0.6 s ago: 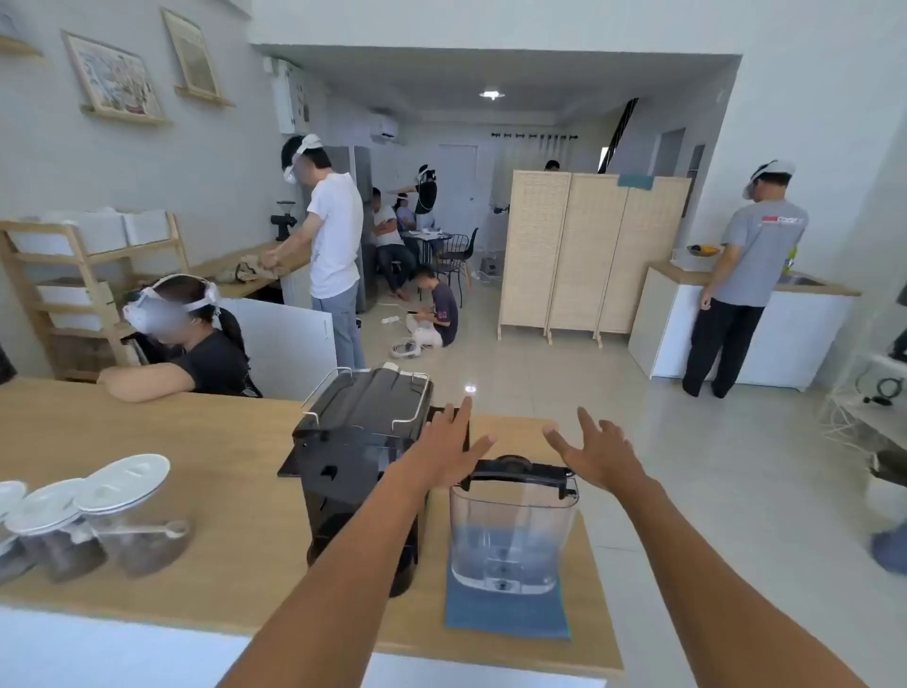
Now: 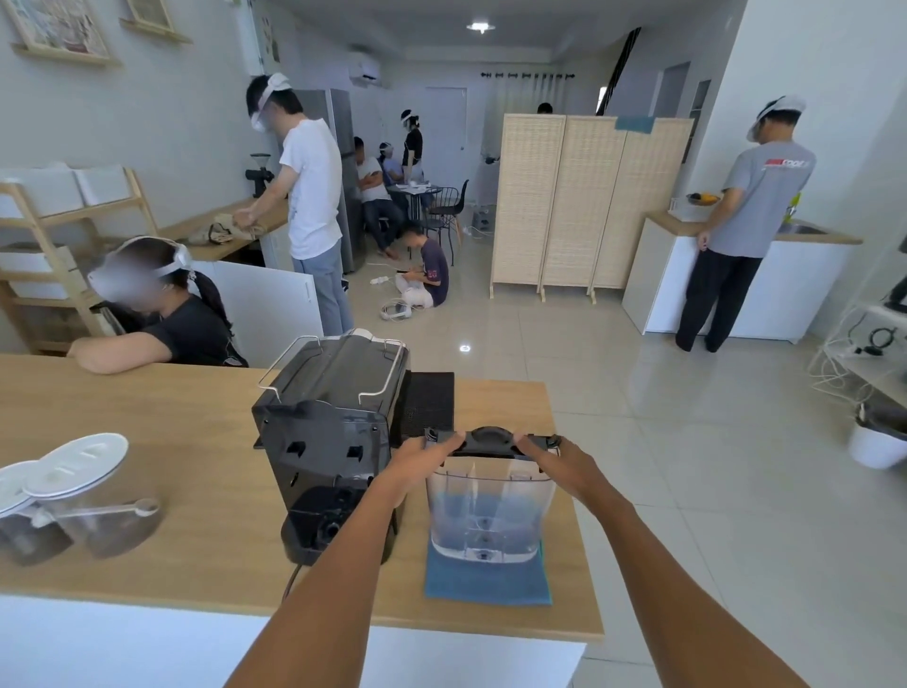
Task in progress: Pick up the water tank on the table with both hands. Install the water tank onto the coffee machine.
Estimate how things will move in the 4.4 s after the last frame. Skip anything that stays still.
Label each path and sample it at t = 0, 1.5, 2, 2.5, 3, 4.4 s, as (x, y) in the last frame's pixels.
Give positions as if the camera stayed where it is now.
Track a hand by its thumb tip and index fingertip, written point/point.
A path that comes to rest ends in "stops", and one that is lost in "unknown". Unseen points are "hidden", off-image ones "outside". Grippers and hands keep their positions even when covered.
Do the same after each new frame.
clear water tank with black lid: (488, 499) (489, 505) (488, 502) (430, 497) (288, 475) (258, 485)
left hand: (466, 428)/(442, 442) (479, 460)/(443, 412) (467, 488)/(436, 422) (420, 480)/(374, 412) (311, 450)/(255, 379) (291, 478)/(259, 404)
right hand: (515, 435)/(533, 445) (520, 459)/(549, 420) (514, 498)/(543, 429) (462, 488)/(499, 414) (345, 446)/(397, 372) (316, 464)/(356, 409)

